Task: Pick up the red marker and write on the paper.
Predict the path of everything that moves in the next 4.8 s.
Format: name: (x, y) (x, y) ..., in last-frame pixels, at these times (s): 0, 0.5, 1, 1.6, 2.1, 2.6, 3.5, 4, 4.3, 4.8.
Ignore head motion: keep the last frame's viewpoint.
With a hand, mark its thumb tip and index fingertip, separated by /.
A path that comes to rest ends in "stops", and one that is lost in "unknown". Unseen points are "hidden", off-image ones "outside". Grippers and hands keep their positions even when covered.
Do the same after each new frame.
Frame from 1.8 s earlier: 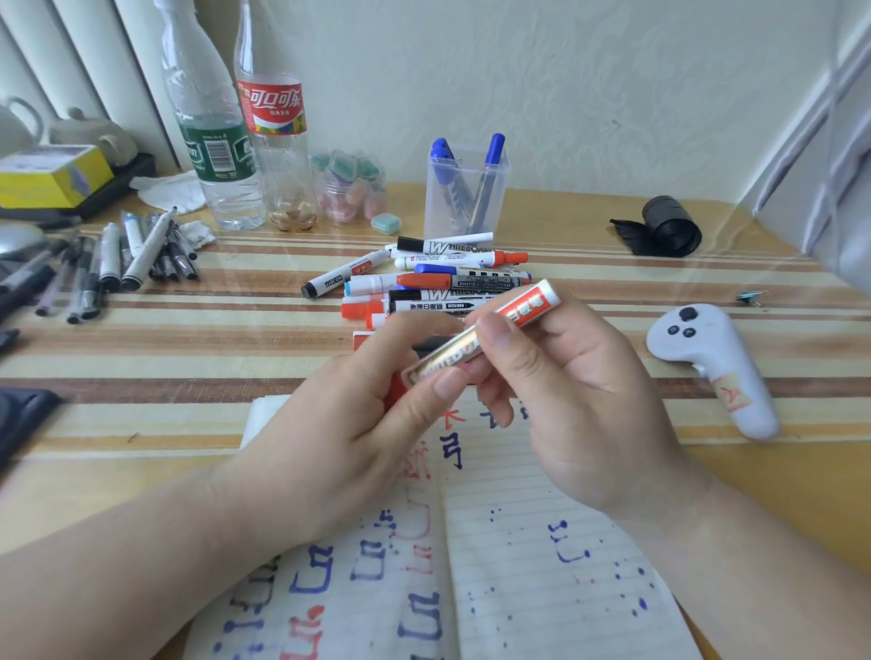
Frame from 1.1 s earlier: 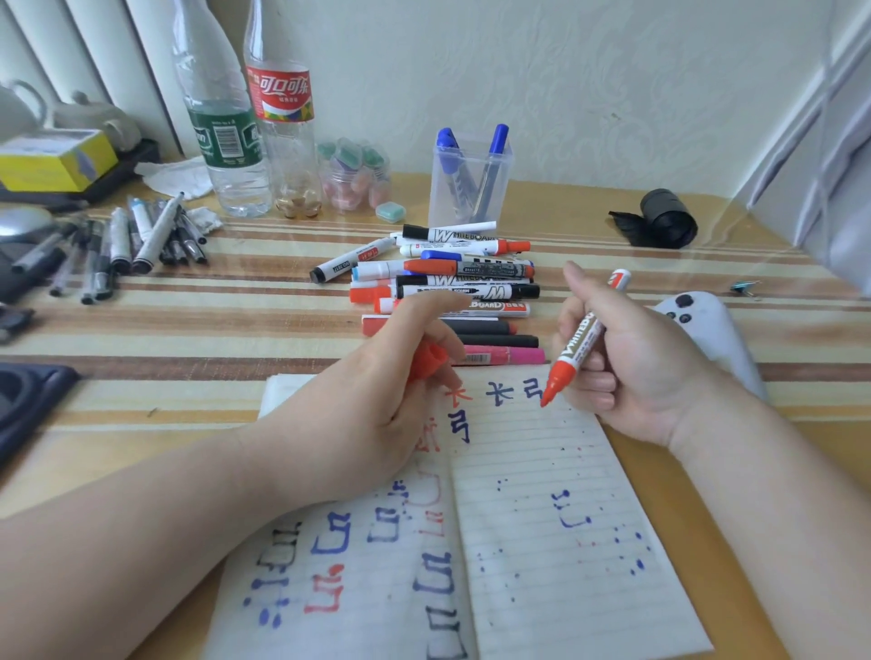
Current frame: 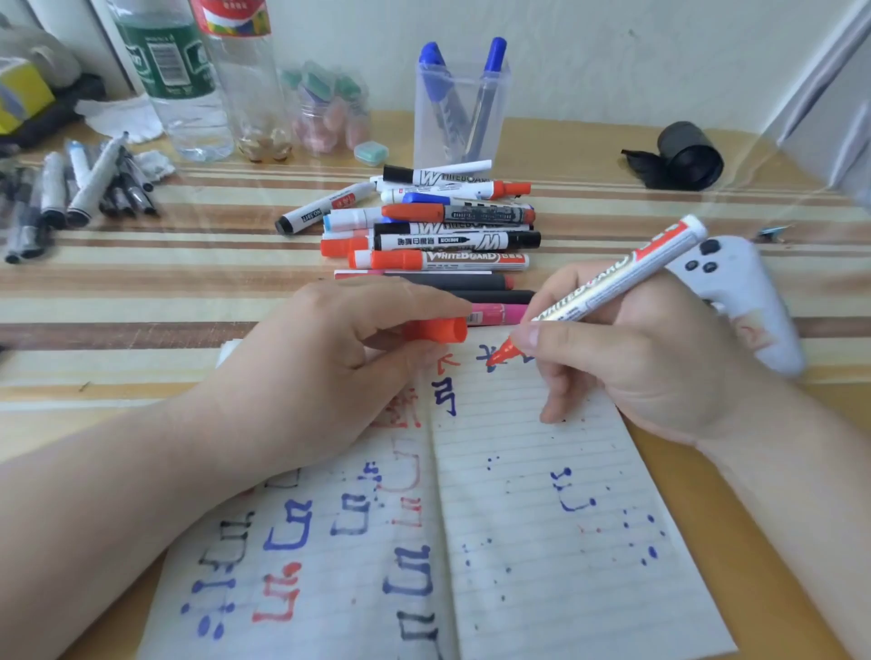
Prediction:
red whiteboard marker: (599, 290) (584, 295) (575, 298) (575, 299) (578, 296) (574, 303) (576, 308) (575, 310) (573, 312) (579, 301)
right hand: (519, 341)/(527, 343) (509, 349)/(517, 356) (495, 350)/(517, 356) (506, 344)/(526, 357) (511, 342)/(529, 354) (504, 358)/(513, 364) (502, 362)/(511, 367) (503, 368)/(512, 368) (499, 368)/(512, 371) (512, 356)/(527, 361)

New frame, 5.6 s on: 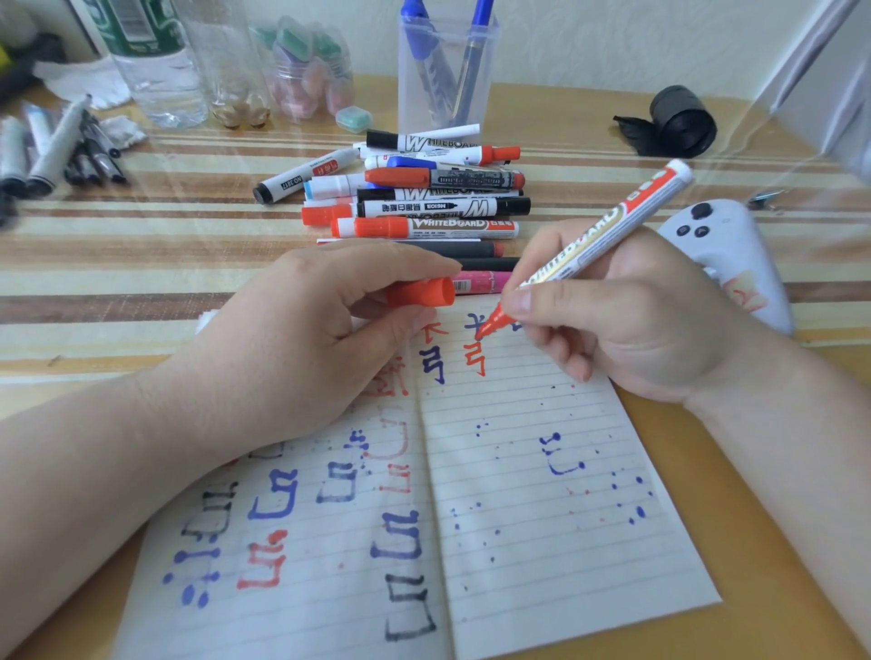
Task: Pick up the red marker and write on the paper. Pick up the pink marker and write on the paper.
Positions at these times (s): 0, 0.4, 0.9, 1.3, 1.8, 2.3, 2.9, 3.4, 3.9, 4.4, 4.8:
red whiteboard marker: (585, 249) (619, 241) (552, 277) (469, 290) (463, 293) (517, 225) outside (449, 75) stops
red marker cap: (423, 293) (426, 299) (425, 303) (359, 275) (404, 291) (425, 292) (480, 4) (417, 116) stops
pink marker: (472, 282) (472, 282) (472, 282) (472, 282) (472, 282) (472, 282) (472, 282) (472, 282) (441, 283) (455, 255) (532, 195)
pink marker cap: hidden hidden hidden hidden hidden hidden hidden (351, 263) (351, 263) (397, 267) hidden
left hand: (426, 311)/(463, 266) (426, 311)/(452, 276) (437, 301)/(453, 268) (398, 241)/(392, 272) (404, 198)/(367, 267) (392, 219)/(381, 206) (402, 255)/(392, 279) (356, 247)/(362, 251) (308, 248)/(341, 253) (425, 302)/(379, 283) (515, 213)/(489, 249)
right hand: (507, 304)/(516, 311) (537, 272)/(514, 271) (471, 294)/(473, 273) (497, 262)/(498, 273) (460, 277)/(487, 292) (522, 203)/(512, 202) outside (466, 95)/(471, 90) (509, 287)/(504, 276) (512, 247)/(526, 236) (596, 152)/(601, 166)

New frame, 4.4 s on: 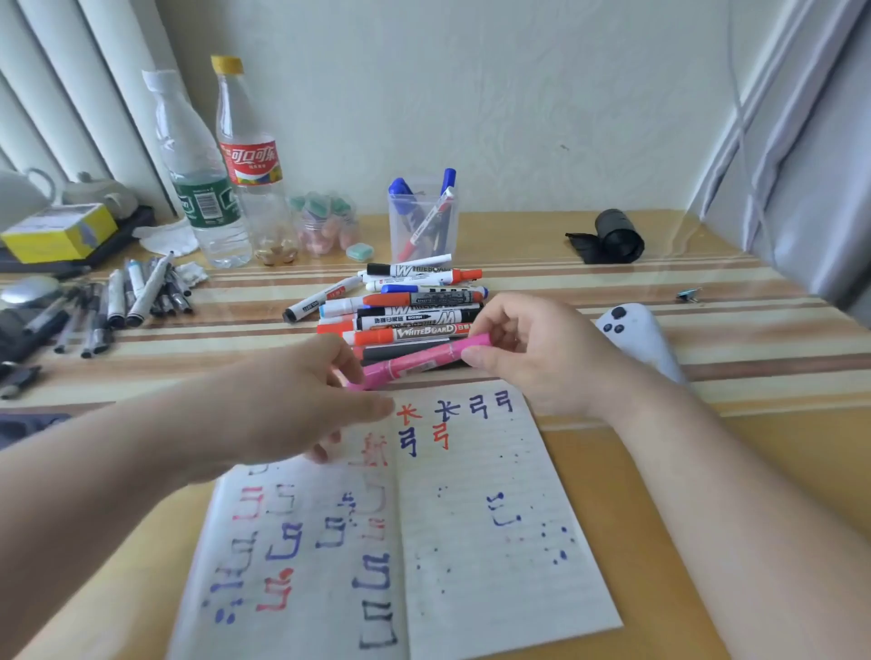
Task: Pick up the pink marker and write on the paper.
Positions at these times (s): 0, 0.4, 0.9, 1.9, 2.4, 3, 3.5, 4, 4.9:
pink marker: (422, 359) (468, 320) (461, 327) (459, 321) (580, 293) (517, 345) (515, 358) (516, 359) (524, 356)
pink marker cap: (372, 376) hidden hidden hidden (376, 368) (394, 348) (401, 353) (403, 355) (406, 358)
left hand: (396, 396)/(366, 383) (449, 336)/(438, 357) (452, 351)/(457, 360) (453, 344)/(468, 364) (383, 306)/(422, 328) (404, 360)/(426, 310) (406, 370)/(434, 321) (411, 367)/(444, 334) (414, 369)/(446, 343)
right hand: (462, 352)/(471, 344) (495, 298)/(503, 304) (443, 315)/(451, 350) (452, 294)/(468, 343) (559, 251)/(575, 285) (477, 396)/(481, 394) (475, 397)/(480, 401) (472, 395)/(484, 401) (483, 392)/(497, 399)

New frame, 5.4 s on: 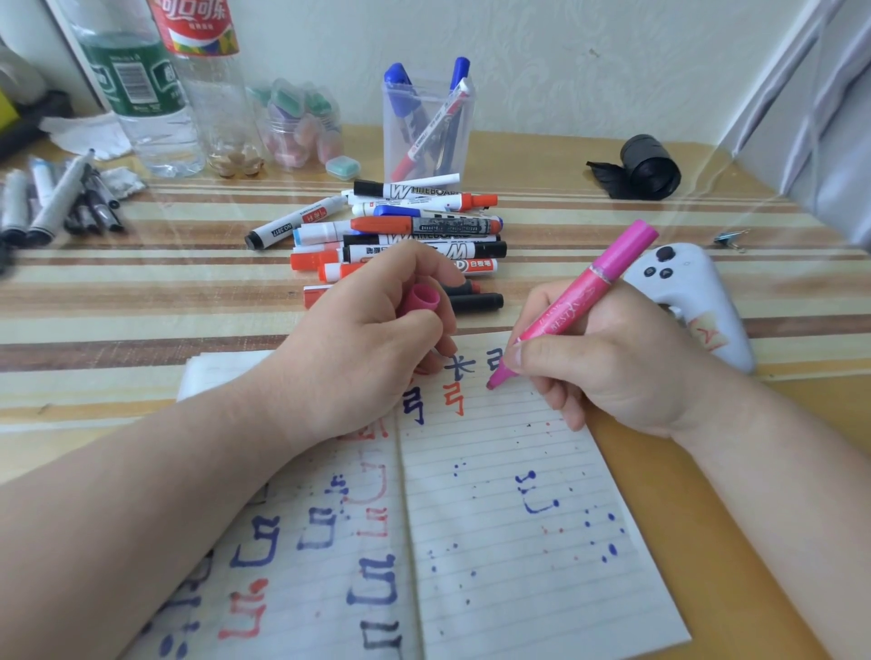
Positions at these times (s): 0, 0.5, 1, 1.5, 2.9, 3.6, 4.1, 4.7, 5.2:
pink marker: (572, 305) (568, 304) (564, 318) (565, 323) (581, 304) (594, 282) (593, 279) (526, 287) (486, 339)
pink marker cap: (421, 298) (420, 299) (420, 297) (420, 299) (419, 297) (449, 329) (444, 326) (415, 304) (416, 326)
left hand: (417, 318)/(466, 288) (423, 317)/(467, 289) (418, 313)/(465, 291) (422, 317)/(467, 290) (426, 315)/(468, 289) (449, 338)/(487, 291) (481, 347)/(460, 308) (483, 306)/(467, 315) (415, 212)/(468, 304)
right hand: (509, 356)/(523, 364) (499, 360)/(521, 361) (499, 368)/(508, 371) (499, 377)/(508, 377) (516, 360)/(527, 364) (546, 290)/(538, 296) (539, 302)/(545, 297) (570, 269)/(502, 271) (480, 355)/(462, 324)

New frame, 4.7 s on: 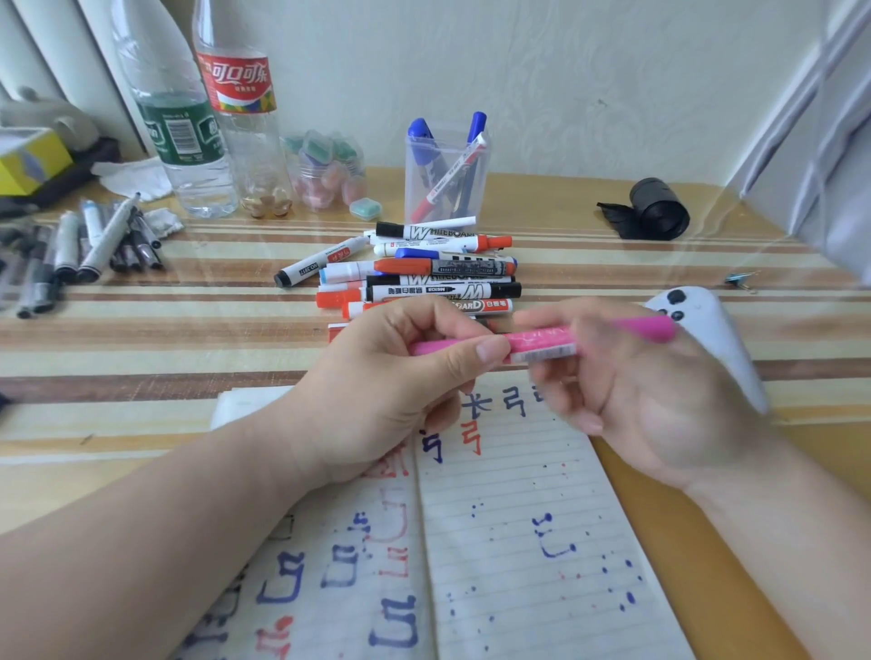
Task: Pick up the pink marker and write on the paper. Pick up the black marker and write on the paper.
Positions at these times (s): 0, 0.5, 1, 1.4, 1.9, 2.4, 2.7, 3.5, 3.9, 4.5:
pink marker: (544, 342) (506, 387) (503, 387) (512, 293) (498, 274) (533, 34) (512, 48) (476, 114) (429, 151) (429, 151)
pink marker cap: (438, 350) (438, 369) (450, 381) (437, 334) (411, 334) (505, 100) (486, 117) hidden hidden hidden
left hand: (502, 353)/(487, 360) (439, 265)/(487, 347) (466, 290)/(454, 385) (448, 285)/(429, 317) (366, 237)/(448, 287) (448, 268)/(471, 307) (442, 284)/(468, 317) (458, 297)/(459, 324) (455, 297)/(461, 321) (394, 270)/(392, 320)
right hand: (585, 325)/(520, 319) (499, 399)/(481, 368) (501, 380)/(503, 389) (496, 321)/(477, 320) (440, 311)/(455, 249) (516, 72)/(519, 65) (494, 90)/(496, 91) (451, 55)/(491, 94) (483, 71)/(478, 79) (499, 246)/(498, 252)

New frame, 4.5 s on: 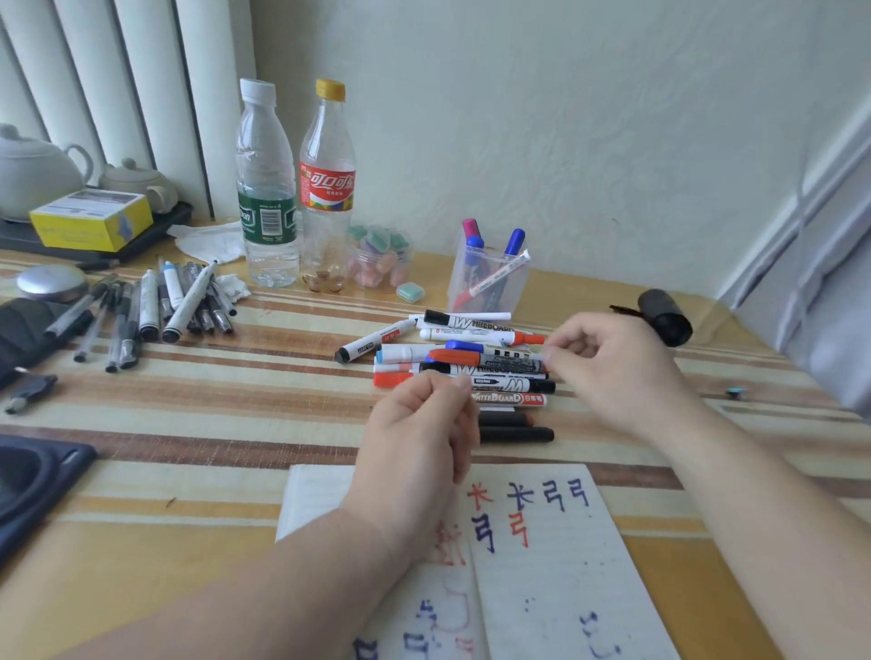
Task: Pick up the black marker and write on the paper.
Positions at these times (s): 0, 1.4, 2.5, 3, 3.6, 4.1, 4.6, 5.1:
black marker: (501, 435) (607, 403) (619, 459) (617, 462) (616, 463) (611, 462) (611, 456) (617, 464)
black marker cap: hidden (541, 435) (490, 434) (489, 439) (491, 441) stops
left hand: (470, 376)/(467, 420) (579, 445)/(561, 470) (489, 466)/(522, 410) (488, 466)/(530, 416) (475, 474)/(534, 429) (483, 473)/(537, 434) stops
right hand: (544, 352)/(545, 359) (590, 408)/(570, 432) (570, 496)/(569, 492) (566, 497)/(573, 500) (564, 496)/(570, 497) (556, 492)/(571, 500) (561, 488)/(572, 493) (570, 502)/(573, 508)

